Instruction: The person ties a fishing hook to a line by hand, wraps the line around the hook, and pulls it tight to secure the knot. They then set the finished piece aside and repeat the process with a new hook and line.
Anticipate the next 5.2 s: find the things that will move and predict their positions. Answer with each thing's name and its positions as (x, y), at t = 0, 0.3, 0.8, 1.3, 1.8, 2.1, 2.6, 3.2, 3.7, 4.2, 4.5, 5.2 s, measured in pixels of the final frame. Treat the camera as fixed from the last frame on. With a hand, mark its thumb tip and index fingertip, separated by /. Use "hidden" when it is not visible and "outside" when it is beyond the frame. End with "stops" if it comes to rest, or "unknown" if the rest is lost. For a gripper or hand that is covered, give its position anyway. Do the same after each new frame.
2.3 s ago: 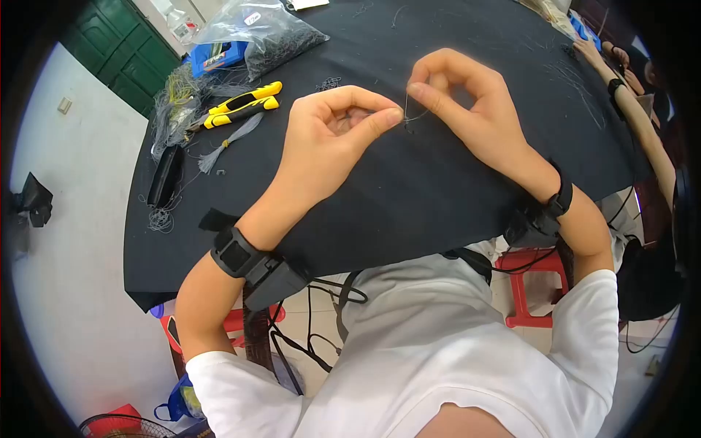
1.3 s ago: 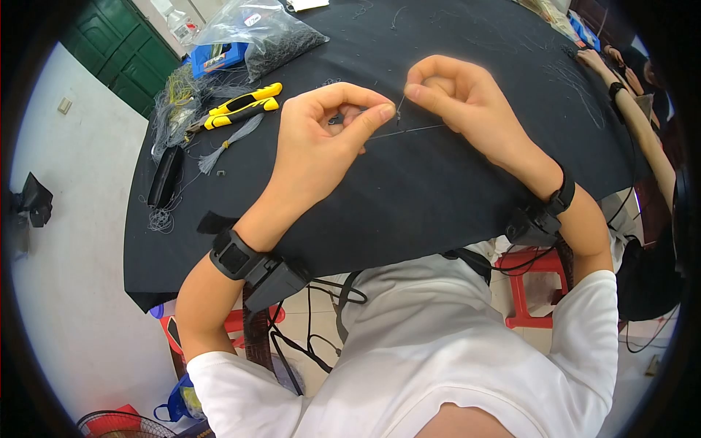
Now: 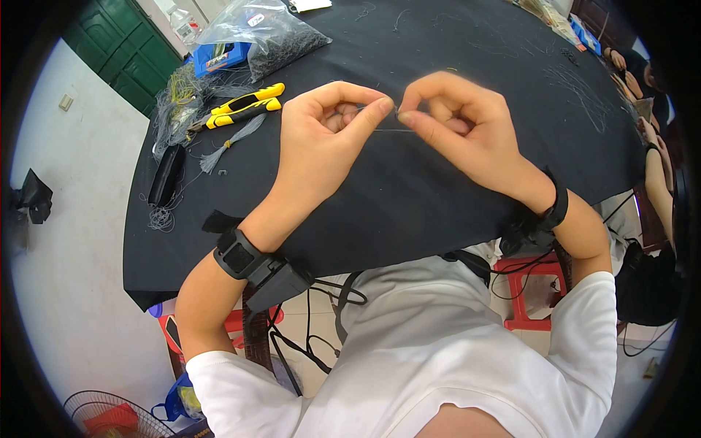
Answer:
small dark fishing hook: (395, 112) (405, 120) (407, 125) (405, 124) (408, 126) (410, 127) (412, 128) (410, 123) (411, 129) (420, 134) (407, 117) (412, 124)
thin gray fishing line: (394, 130) (418, 123) (423, 138) (413, 144) (411, 159) (404, 149) (412, 141) (401, 139) (402, 138) (411, 136) (397, 137) (399, 129)
left hand: (387, 106)/(384, 103) (397, 119)/(396, 113) (398, 122)/(398, 114) (396, 116)/(394, 113) (388, 101)/(388, 104) (393, 110)/(389, 113) (403, 123)/(402, 117) (394, 112)/(396, 109) (401, 120)/(401, 123) (406, 126)/(409, 124) (390, 111)/(395, 109) (395, 112)/(393, 112)
right hand: (413, 122)/(411, 110) (420, 106)/(418, 94) (417, 103)/(415, 95) (410, 104)/(408, 103) (405, 117)/(394, 119) (408, 108)/(400, 111) (413, 95)/(408, 99) (409, 99)/(406, 103) (413, 110)/(408, 103) (411, 96)/(410, 91) (409, 102)/(406, 104) (415, 116)/(414, 106)

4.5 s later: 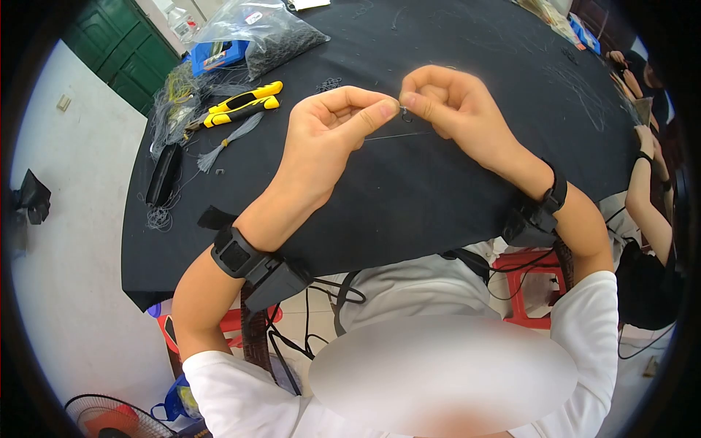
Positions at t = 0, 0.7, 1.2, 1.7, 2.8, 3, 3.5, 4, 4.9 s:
small dark fishing hook: (405, 115) (410, 123) (414, 129) (390, 105) hidden hidden (414, 125) (413, 125) hidden
thin gray fishing line: (395, 136) (397, 127) (402, 134) (379, 133) (403, 133) (402, 131) (405, 128) (406, 132) (405, 143)
left hand: (388, 109)/(393, 107) (393, 110)/(391, 110) (398, 122)/(400, 114) (381, 101)/(382, 102) (399, 122)/(401, 112) (400, 120)/(402, 112) (404, 113)/(403, 110) (401, 119)/(403, 108) (402, 122)/(404, 113)
right hand: (407, 100)/(405, 102) (413, 114)/(413, 104) (405, 111)/(405, 110) (395, 144)/(403, 142) (405, 115)/(403, 115) (405, 111)/(403, 109) (406, 102)/(408, 102) (408, 97)/(412, 98) (412, 99)/(416, 102)

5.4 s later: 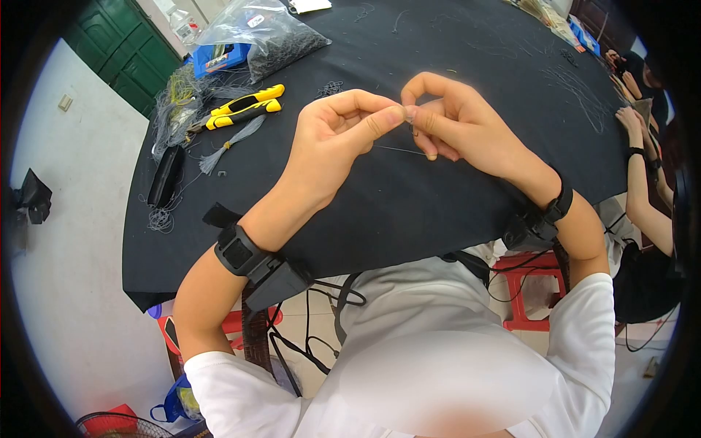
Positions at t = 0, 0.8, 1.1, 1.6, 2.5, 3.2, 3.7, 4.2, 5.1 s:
small dark fishing hook: hidden (390, 103) (389, 104) (399, 112) (406, 123) (400, 115) (391, 116) (395, 113) (397, 112)
thin gray fishing line: (400, 150) (375, 137) (377, 136) (403, 135) (399, 151) (380, 144) (379, 140) (391, 110) (348, 86)
left hand: (394, 115)/(401, 112) (381, 96)/(379, 93) (380, 100)/(379, 98) (387, 112)/(385, 109) (393, 112)/(397, 110) (387, 107)/(384, 103) (383, 106)/(378, 101) (379, 113)/(373, 101) (292, 69)/(282, 66)
right hand: (408, 111)/(409, 118) (394, 139)/(396, 139) (398, 130)/(398, 128) (417, 101)/(409, 102) (405, 125)/(403, 132) (396, 138)/(395, 141) (395, 120)/(394, 145) (405, 119)/(392, 126) (408, 118)/(391, 127)

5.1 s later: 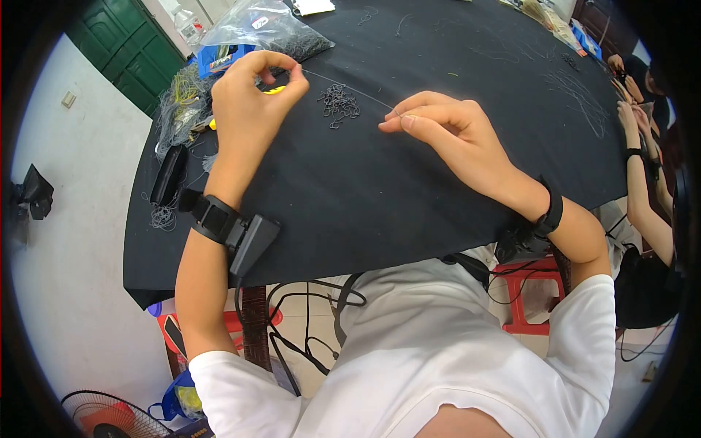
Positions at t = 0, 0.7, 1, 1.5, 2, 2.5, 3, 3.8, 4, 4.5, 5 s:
small dark fishing hook: (399, 115) (400, 119) (396, 123) (389, 131) (394, 126) (378, 177) (378, 178) (437, 105) hidden hidden hidden
thin gray fishing line: (350, 89) (313, 88) (311, 90) (329, 105) (307, 89) (354, 134) (372, 145) (374, 57) hidden hidden hidden
left hand: (296, 72)/(287, 69) (222, 72)/(212, 72) (216, 74)/(207, 77) (253, 56)/(244, 52) (211, 68)/(203, 68) (342, 86)/(339, 82) (374, 113)/(376, 103) (311, 72)/(312, 71) (333, 81)/(320, 100) (338, 94)/(294, 117) (300, 84)/(309, 104)
right hand: (409, 122)/(393, 130) (411, 125)/(395, 136) (408, 128)/(395, 140) (399, 136)/(386, 145) (404, 135)/(392, 145) (396, 147)/(390, 113) (399, 131)/(384, 106) (453, 56)/(434, 68) (468, 24)/(456, 36) outside outside

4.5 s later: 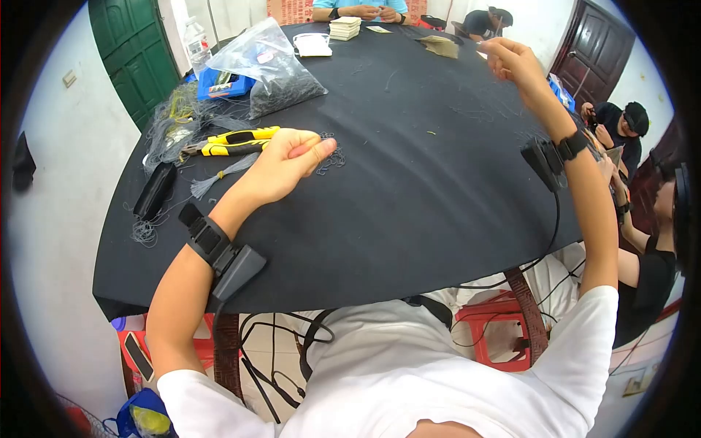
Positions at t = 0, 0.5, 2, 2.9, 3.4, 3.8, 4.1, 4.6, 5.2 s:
thin gray fishing line: hidden hidden hidden hidden hidden (449, 169) (374, 180) (342, 191) (334, 174)
left hand: (334, 145)/(292, 160) (300, 129)/(304, 149) (313, 127)/(317, 154) (313, 134)/(322, 159) (312, 134)/(313, 166) (314, 122)/(331, 143) (332, 134)/(362, 149) (352, 155)/(356, 171) (349, 154)/(349, 170)
right hand: (486, 45)/(482, 53) (469, 42)/(469, 46) (432, 41)/(431, 50) (565, 166)/(561, 161) (539, 162)/(537, 158) (471, 152)/(470, 151) (353, 137)/(348, 138) (362, 150)/(356, 154) (362, 152)/(359, 158)

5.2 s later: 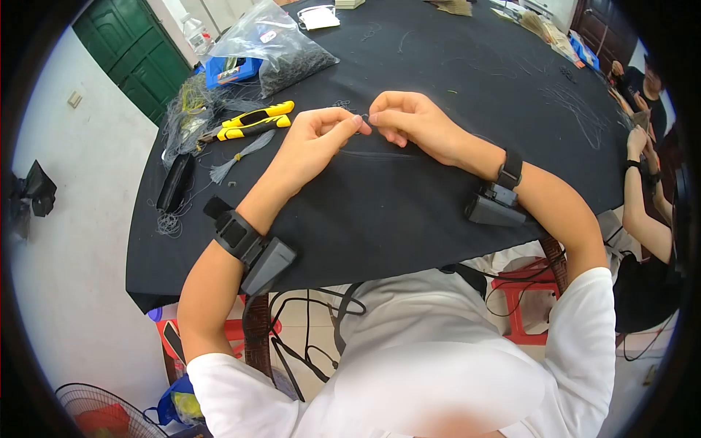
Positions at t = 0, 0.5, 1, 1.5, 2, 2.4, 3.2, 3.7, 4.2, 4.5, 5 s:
thin gray fishing line: (348, 142) (324, 139) (329, 159) (329, 165) (330, 163) (329, 162) (330, 162) (330, 163) (329, 165) (330, 166) (332, 173)
small dark fishing hook: hidden hidden hidden (350, 122) (362, 127) stops
left hand: (361, 120)/(365, 137) (299, 140)/(292, 137) (337, 140)/(333, 135) (342, 122)/(344, 116) (356, 128)/(359, 122) (351, 125)/(353, 121) (355, 122)/(361, 111) (357, 128)/(360, 123) (357, 130)/(359, 128) (359, 133)/(362, 130) (355, 119)/(366, 127)
right hand: (375, 116)/(374, 123) (376, 115)/(377, 124) (372, 127)/(375, 132) (368, 131)/(369, 135) (372, 127)/(368, 131) (373, 124)/(369, 128) (374, 120)/(370, 123) (373, 122)/(370, 125) (372, 126)/(370, 127) (369, 131)/(370, 131) (371, 125)/(369, 127)

